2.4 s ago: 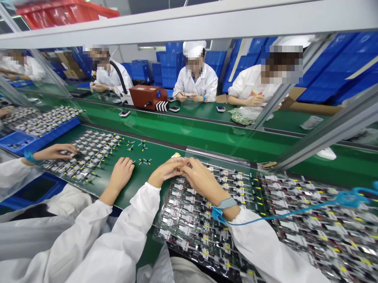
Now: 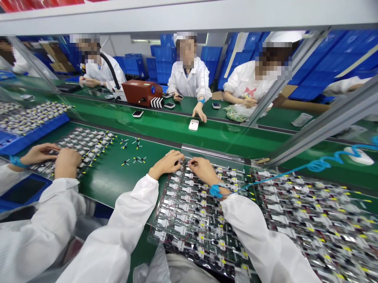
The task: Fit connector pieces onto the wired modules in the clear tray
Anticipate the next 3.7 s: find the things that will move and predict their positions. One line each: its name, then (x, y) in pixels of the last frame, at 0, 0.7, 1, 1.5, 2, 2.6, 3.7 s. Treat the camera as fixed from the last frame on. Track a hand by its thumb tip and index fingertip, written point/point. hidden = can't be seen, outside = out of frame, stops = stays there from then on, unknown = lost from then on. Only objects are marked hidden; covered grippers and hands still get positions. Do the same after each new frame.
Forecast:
left hand: (179, 162)/(183, 162) (181, 163)/(184, 160) (182, 162)/(185, 159) (182, 163)/(182, 163) (182, 163)/(183, 160) (182, 162)/(183, 160) (168, 155)/(173, 154)
right hand: (191, 165)/(188, 165) (187, 161)/(184, 162) (186, 161)/(184, 162) (187, 161)/(184, 161) (186, 161)/(184, 162) (186, 161)/(184, 162) (199, 162)/(198, 158)

